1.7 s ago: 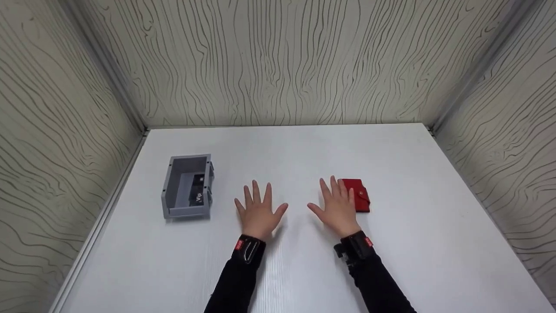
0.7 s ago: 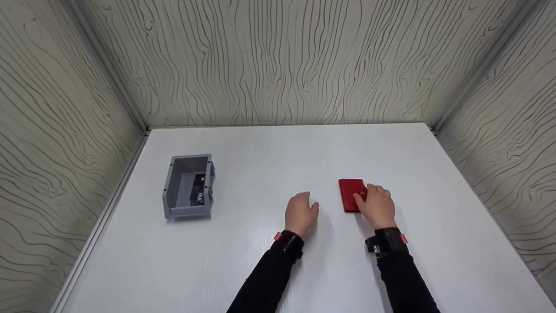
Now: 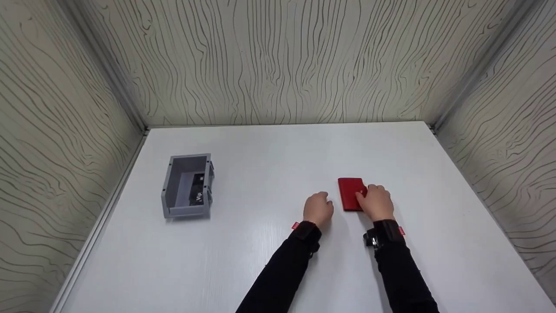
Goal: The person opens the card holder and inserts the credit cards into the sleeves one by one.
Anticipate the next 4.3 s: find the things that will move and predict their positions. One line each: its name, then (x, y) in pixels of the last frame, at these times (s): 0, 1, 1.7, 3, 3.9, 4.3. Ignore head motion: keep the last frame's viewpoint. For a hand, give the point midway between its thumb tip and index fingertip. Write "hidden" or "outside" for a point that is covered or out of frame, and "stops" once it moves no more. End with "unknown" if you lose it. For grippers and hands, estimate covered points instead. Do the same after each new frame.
red card holder: (352, 194) (351, 195) (348, 195) (307, 190) (293, 195) (292, 196)
left hand: (335, 206) (348, 208) (342, 204) (302, 196) (288, 202) (288, 203)
right hand: (370, 200) (368, 201) (365, 201) (324, 195) (309, 199) (309, 201)

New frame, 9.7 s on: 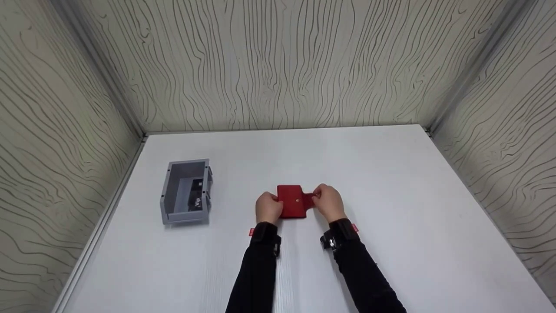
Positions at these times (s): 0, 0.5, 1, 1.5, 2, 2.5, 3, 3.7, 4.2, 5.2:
left hand: (286, 209) (286, 209) (286, 209) (284, 206) (296, 205) (308, 209) (308, 210) (305, 210) (301, 207) (283, 204)

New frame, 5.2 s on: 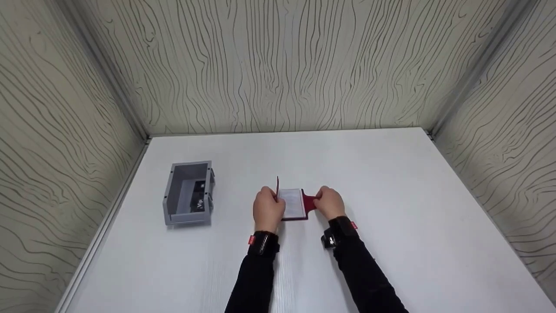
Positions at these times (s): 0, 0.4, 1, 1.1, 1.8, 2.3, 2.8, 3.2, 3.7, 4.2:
left hand: (284, 206) (277, 207) (270, 210) (269, 210) (265, 212) (263, 215) stops
right hand: (324, 207) (324, 207) (324, 207) (324, 207) (324, 208) (324, 207) (324, 208) (324, 207) (322, 205) (315, 200)

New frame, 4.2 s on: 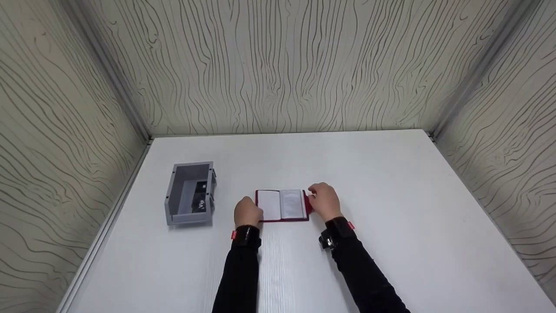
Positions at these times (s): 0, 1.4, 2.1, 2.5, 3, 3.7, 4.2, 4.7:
right hand: (316, 201) (306, 202) (305, 204) (305, 204) (302, 207) (298, 209) (296, 203) (289, 199)

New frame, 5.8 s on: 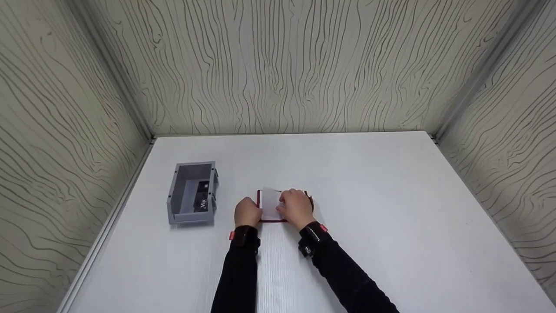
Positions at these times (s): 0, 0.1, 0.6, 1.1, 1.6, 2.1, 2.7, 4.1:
left hand: (264, 218) (264, 218) (264, 217) (263, 217) (261, 214) (252, 200) (230, 181) (204, 207)

